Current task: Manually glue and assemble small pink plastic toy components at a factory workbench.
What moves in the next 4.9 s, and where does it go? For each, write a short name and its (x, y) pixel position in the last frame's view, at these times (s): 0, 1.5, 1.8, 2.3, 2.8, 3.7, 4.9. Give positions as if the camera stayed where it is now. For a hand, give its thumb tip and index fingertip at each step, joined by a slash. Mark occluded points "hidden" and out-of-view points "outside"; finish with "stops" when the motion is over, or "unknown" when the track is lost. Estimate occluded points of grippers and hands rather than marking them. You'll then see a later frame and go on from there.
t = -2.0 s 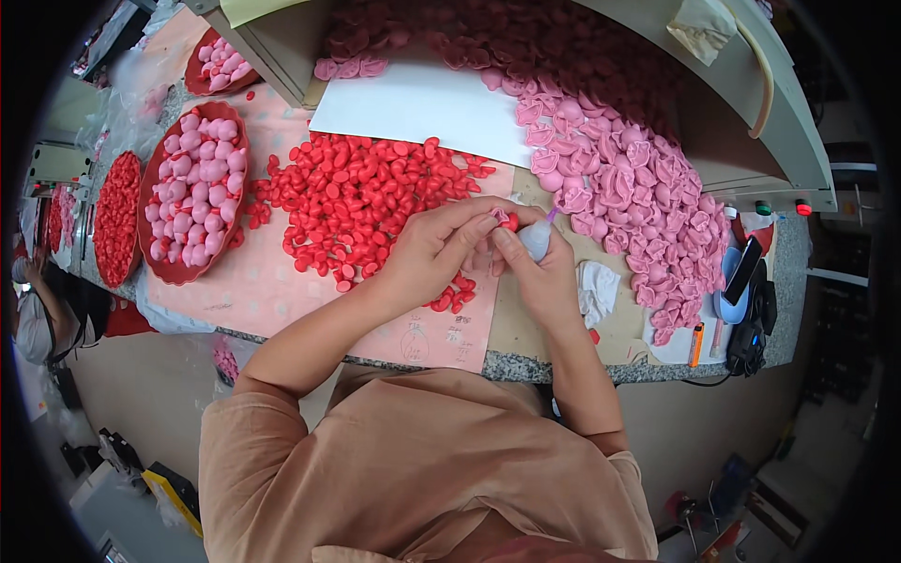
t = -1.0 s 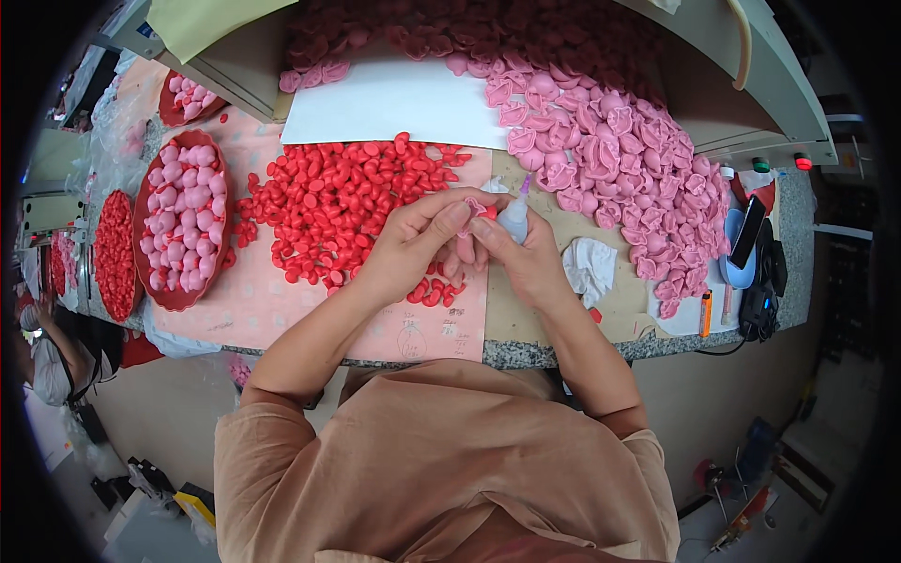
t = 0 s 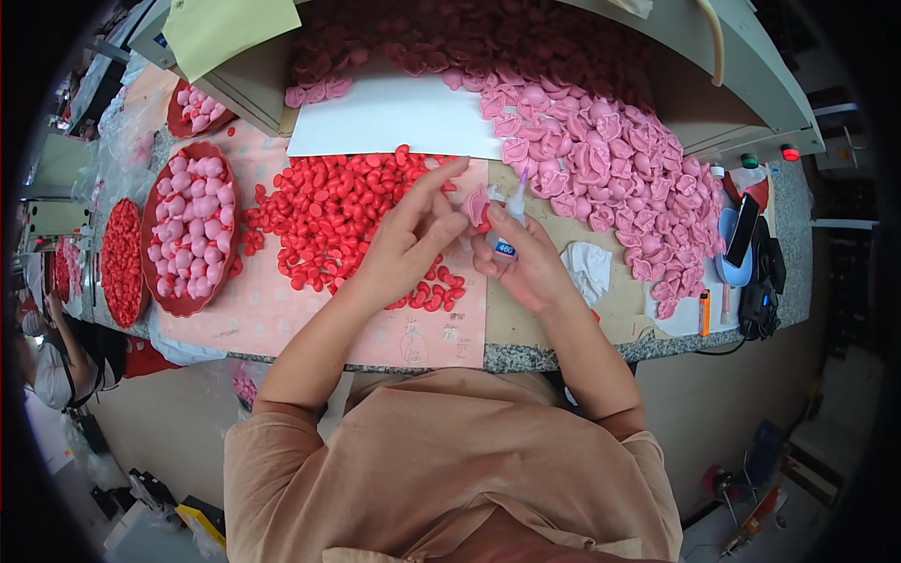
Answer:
small glue bottle with purple nozzle: (510, 222) (550, 211) (544, 212) (542, 212) (542, 212) (543, 214) (551, 214)
pink toy half-shell with red feet: (476, 210) (465, 207) (465, 208) (467, 209) (467, 209) (462, 205) (465, 189)
left hand: (461, 221)/(469, 179) (440, 191)/(473, 186) (440, 190)/(473, 187) (440, 191)/(474, 191) (439, 190)/(473, 195) (437, 189)/(471, 189) (448, 200)/(461, 164)
right hand: (492, 211)/(474, 213) (545, 213)/(554, 201) (535, 216)/(549, 206) (531, 216)/(549, 202) (530, 218)/(551, 203) (527, 219)/(550, 203) (522, 222)/(554, 204)

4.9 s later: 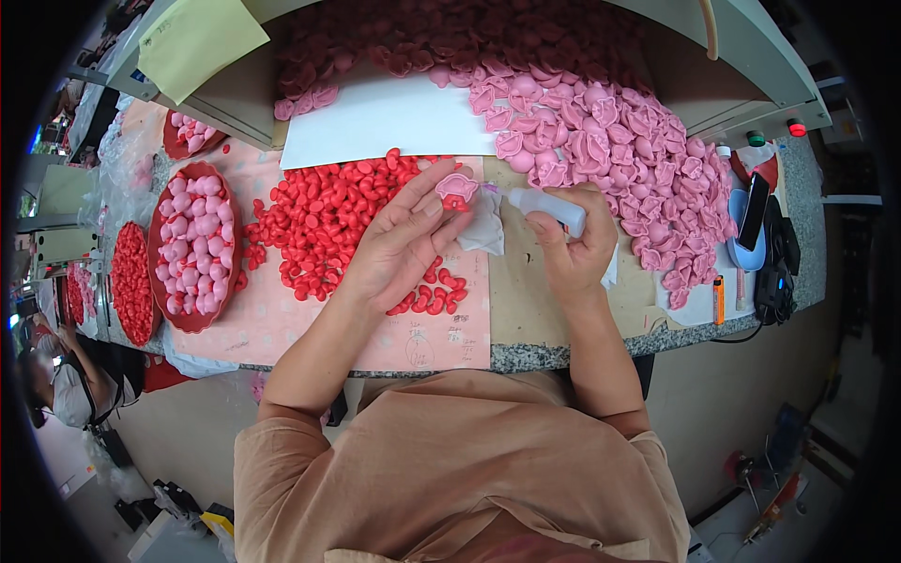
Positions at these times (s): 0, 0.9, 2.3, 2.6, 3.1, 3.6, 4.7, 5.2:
left hand: (438, 203)/(451, 164) (439, 203)/(449, 165) (429, 190)/(460, 171) (429, 194)/(462, 174) (429, 193)/(459, 173) (431, 192)/(461, 174) (425, 191)/(457, 171) (416, 186)/(448, 164)
right hand: (517, 220)/(549, 198) (518, 219)/(551, 197) (542, 207)/(552, 194) (537, 208)/(545, 195) (529, 212)/(540, 201) (525, 212)/(538, 203) (544, 204)/(551, 195) (532, 210)/(542, 198)

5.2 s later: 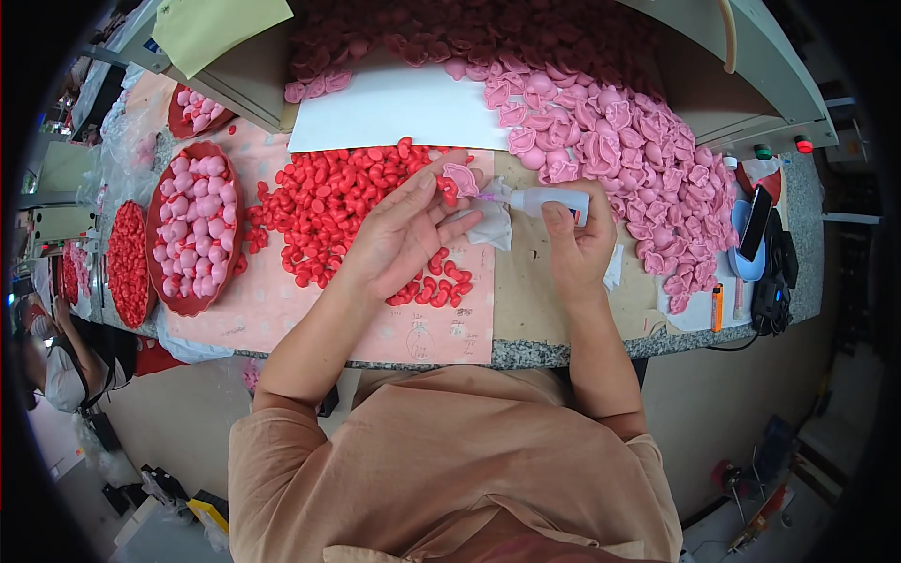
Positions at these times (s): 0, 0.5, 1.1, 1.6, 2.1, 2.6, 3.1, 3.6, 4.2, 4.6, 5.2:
small glue bottle with purple nozzle: (546, 203) (587, 172) (653, 258) (587, 228) (585, 235) (581, 245) (557, 255) (545, 254) (548, 258) (527, 234) (516, 229)
pink toy half-shell with red feet: (458, 182) (458, 180) (451, 178) (450, 180) (456, 182) (476, 200) (489, 218) (488, 223) (492, 232) (465, 216) (438, 203)
pink plastic toy half-shell: hidden hidden (574, 195) (575, 196) (551, 224) (563, 223) (507, 227) (499, 221) (499, 231) (466, 212) (442, 203)
left hand: (428, 175)/(460, 155) (427, 177)/(459, 155) (419, 178)/(450, 162) (417, 175)/(454, 169) (422, 174)/(463, 166) (448, 192)/(472, 191) (466, 209)/(495, 202) (472, 215)/(498, 202) (489, 244)/(497, 215) (438, 231)/(451, 187) (411, 208)/(436, 166)
right hand: (544, 206)/(553, 196) (589, 184)/(588, 176) (630, 233)/(633, 228) (574, 222)/(589, 191) (559, 234)/(566, 213) (566, 244)/(570, 214) (512, 251)/(515, 206) (503, 248)/(507, 207) (500, 252)/(511, 211) (480, 236)/(477, 197) (475, 222)/(459, 208)

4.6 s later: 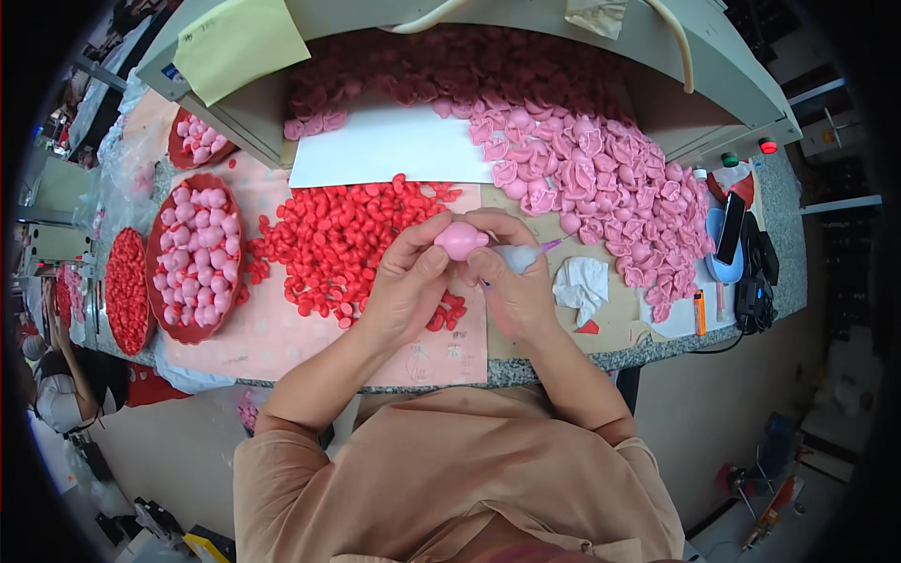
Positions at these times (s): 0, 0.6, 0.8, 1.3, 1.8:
pink toy half-shell with red feet: (459, 243) (434, 232) (430, 229) (479, 244) (481, 236)
pink plastic toy half-shell: (460, 239) (437, 232) (433, 229) (478, 241) (478, 232)
left hand: (435, 258)/(445, 218) (410, 238)/(429, 199) (407, 233)/(421, 197) (453, 251)/(469, 226) (456, 244)/(473, 217)
right hand: (473, 261)/(469, 226) (469, 248)/(453, 237) (468, 244)/(451, 232) (493, 255)/(489, 232) (504, 237)/(490, 223)

